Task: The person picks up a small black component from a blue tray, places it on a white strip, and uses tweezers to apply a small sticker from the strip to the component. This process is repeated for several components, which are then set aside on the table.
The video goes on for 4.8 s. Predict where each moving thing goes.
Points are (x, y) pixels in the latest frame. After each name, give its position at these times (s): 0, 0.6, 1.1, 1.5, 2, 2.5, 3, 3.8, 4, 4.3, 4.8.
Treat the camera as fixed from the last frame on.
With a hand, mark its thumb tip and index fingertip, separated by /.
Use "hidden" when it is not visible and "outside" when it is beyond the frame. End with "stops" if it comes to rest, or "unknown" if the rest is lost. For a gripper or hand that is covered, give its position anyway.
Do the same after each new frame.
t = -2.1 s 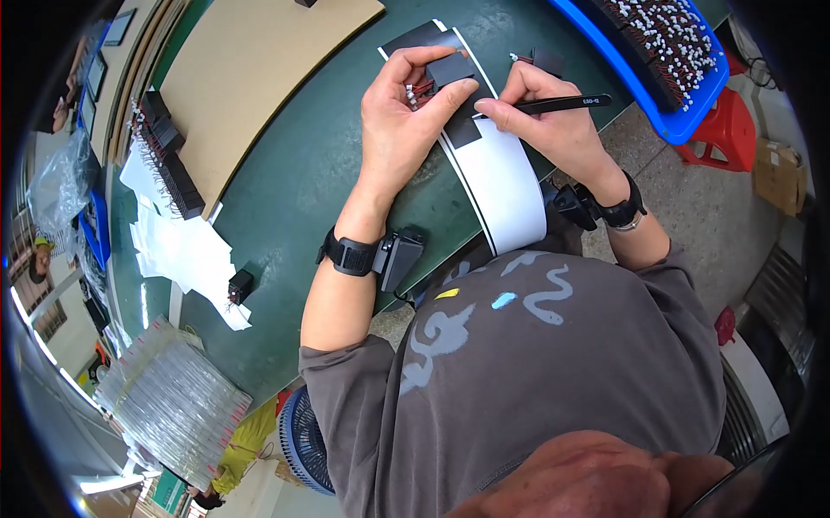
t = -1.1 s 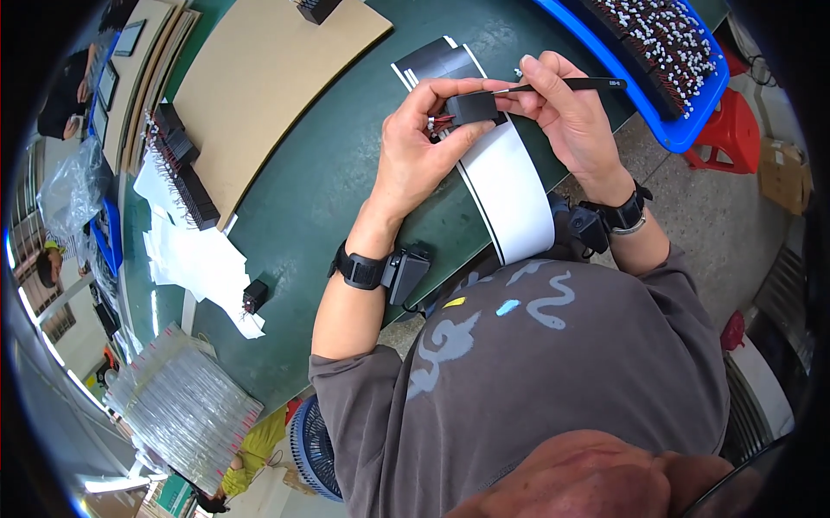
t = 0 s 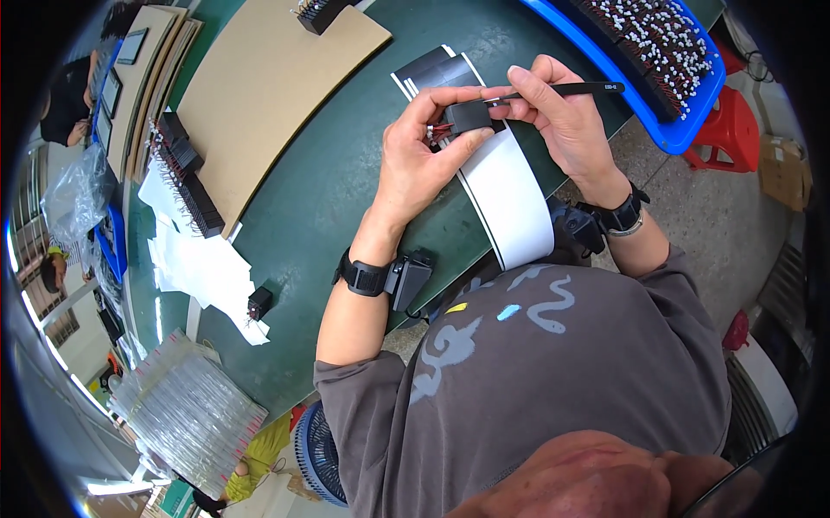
black tweezers: (562, 91) (540, 149) (587, 131) (592, 196) (586, 140) (564, 133) (564, 132) (581, 96) (576, 96) (573, 98) (571, 101)
small black wired component: (466, 118) (465, 117) (541, 77) stops
small black wired component: hidden hidden (460, 115) (440, 103) (471, 103) (470, 102) (471, 104) (480, 116) stops
black rectangular sticker: hidden hidden hidden hidden (486, 150) (486, 150) (485, 149) (493, 114) (486, 113) (482, 114) (478, 116)
left hand: (486, 138)/(474, 99) (479, 137)/(469, 101) (479, 134)/(470, 94) (467, 116)/(452, 79) (488, 119)/(476, 85) (488, 118)/(476, 85) (490, 119)/(477, 86) (493, 135)/(488, 96) stops
right hand: (519, 74)/(533, 96) (489, 144)/(478, 124) (542, 102)/(558, 98) (534, 156)/(543, 135) (527, 146)/(528, 139) (501, 125)/(525, 133) (502, 128)/(526, 134) (539, 71)/(552, 103) (532, 70)/(547, 102) (527, 72)/(544, 103) unknown

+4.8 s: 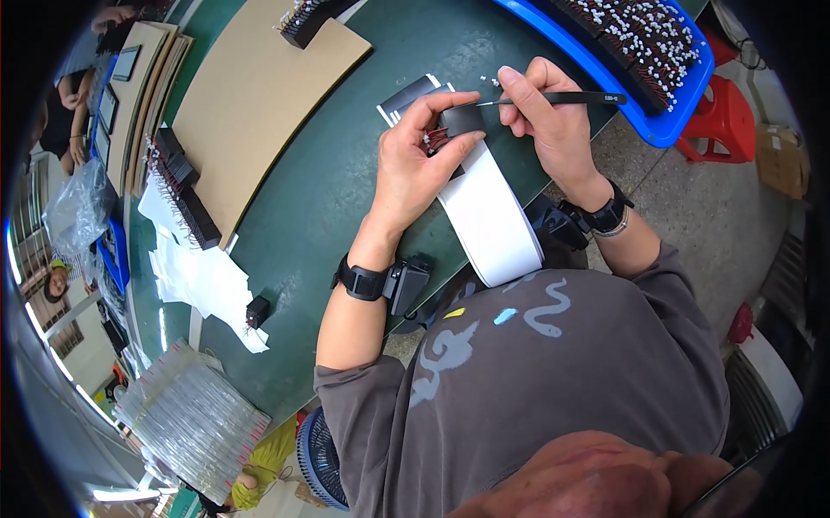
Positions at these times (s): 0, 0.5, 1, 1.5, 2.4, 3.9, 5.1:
black tweezers: (554, 101) (552, 104) (524, 158) (584, 129) (549, 142) (518, 131) (543, 87)
small black wired component: (460, 122) (460, 121) (457, 127) (522, 75) stops
small black wired component: hidden hidden hidden (453, 120) (449, 106) (440, 107) (449, 118)
black rectangular sticker: hidden hidden hidden hidden (446, 165) (445, 165) (452, 117)
left hand: (478, 140)/(469, 100) (477, 140)/(466, 101) (473, 142)/(464, 109) (474, 137)/(464, 104) (466, 124)/(452, 96) (457, 119)/(442, 89) (467, 135)/(459, 99)

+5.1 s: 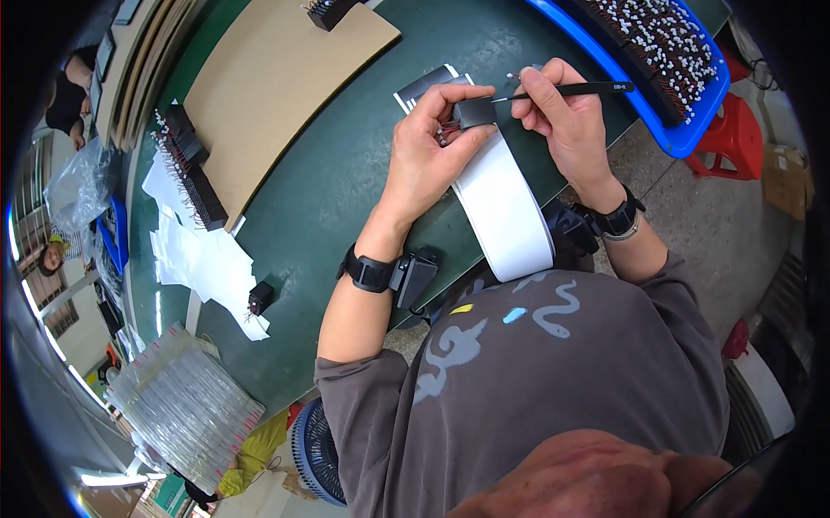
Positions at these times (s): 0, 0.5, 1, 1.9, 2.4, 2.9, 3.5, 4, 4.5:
black tweezers: (568, 89) (566, 90) (566, 90) (565, 90) (564, 90) (617, 133) (546, 144) (636, 136) (563, 93)
small black wired component: (472, 113) (472, 114) (472, 113) (472, 114) (473, 115) (476, 122) (482, 120) (553, 63) (553, 63)
left hand: (489, 131)/(483, 94) (491, 131)/(485, 94) (487, 132)/(483, 96) (486, 133)/(480, 96) (491, 133)/(481, 97) (492, 140)/(483, 105) (484, 140)/(475, 104) (471, 110)/(451, 80) (473, 97)/(453, 73)

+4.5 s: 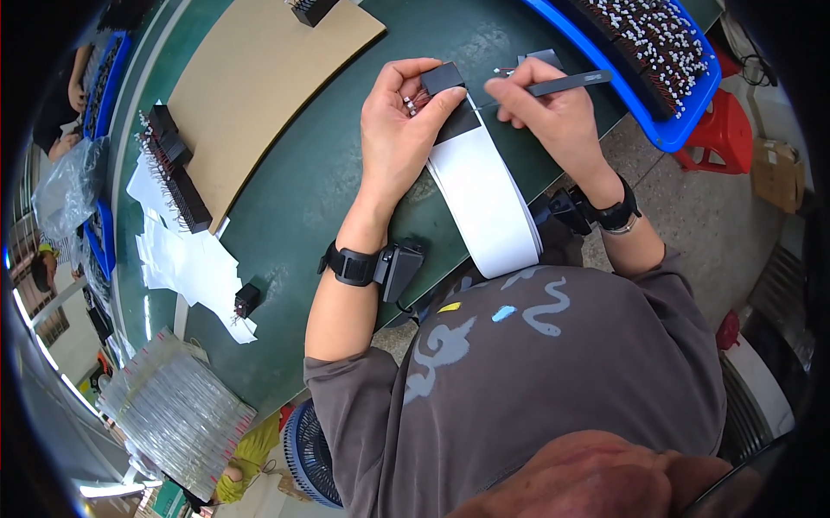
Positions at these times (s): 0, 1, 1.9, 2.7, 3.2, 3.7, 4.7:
black tweezers: (551, 87) (548, 95) (548, 99) (570, 86) (556, 80) (556, 81) (519, 135)
small black wired component: (441, 80) (441, 82) (442, 82) (455, 96) stops
black rectangular sticker: (462, 122) (462, 122) (465, 123) (474, 97) (460, 96) (461, 96) (453, 97)
left hand: (459, 92)/(439, 67) (461, 94)/(438, 69) (461, 95)/(438, 70) (469, 114)/(456, 78) stops
right hand: (496, 95)/(507, 102) (491, 99)/(507, 104) (493, 102)/(506, 105) (538, 67)/(538, 91) (522, 62)/(522, 82) (521, 64)/(523, 82) (485, 113)/(480, 94)

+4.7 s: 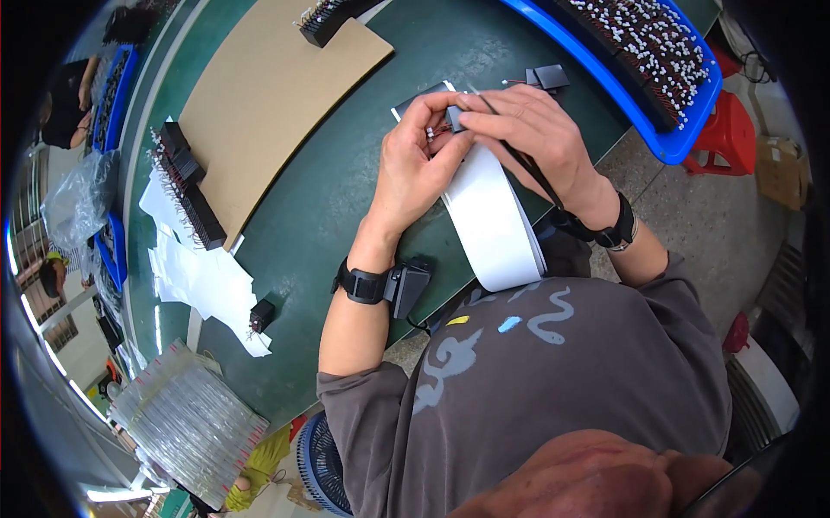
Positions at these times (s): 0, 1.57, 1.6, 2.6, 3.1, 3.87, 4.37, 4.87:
black tweezers: (521, 155) (524, 137) (526, 138) (564, 111) stops
small black wired component: (458, 119) (546, 96) stops
small black wired component: hidden (442, 104) (442, 104) (465, 124) stops
black rectangular sticker: hidden (448, 155) (448, 155) (473, 120) (472, 124) stops
left hand: (471, 138)/(463, 98) (451, 116)/(437, 86) (451, 116)/(437, 87) (475, 141)/(472, 104) stops
right hand: (489, 134)/(484, 116) (464, 138)/(487, 141) (464, 138)/(487, 141) (523, 89)/(537, 114) (515, 94)/(530, 114) (511, 97)/(527, 116) stops

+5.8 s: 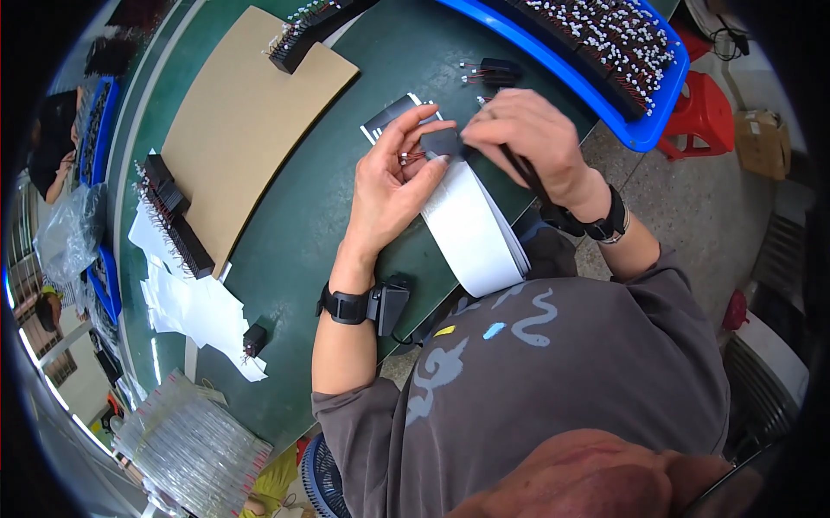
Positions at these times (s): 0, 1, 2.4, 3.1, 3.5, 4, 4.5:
black tweezers: (521, 166) (533, 194) (549, 185) (592, 219) (374, 109) (503, 252) (544, 149)
white sticker backing strip: (456, 207) (456, 207) (456, 207) (472, 257) (383, 146) (395, 142) (397, 118)
small black wired component: (442, 142) (480, 178) (398, 114) (266, 124) (342, 205) (381, 200) (423, 158)
left hand: (445, 159)/(434, 108) (436, 146)/(430, 110) (406, 125)/(393, 93) (268, 135)/(254, 104) (344, 219)/(341, 177) (393, 215)/(380, 179) (436, 175)/(425, 135)
right hand: (476, 144)/(471, 133) (500, 180)/(508, 174) (504, 159)/(513, 160) (554, 244)/(581, 225) (339, 102)/(321, 95) (471, 275)/(474, 243) (495, 142)/(494, 149)

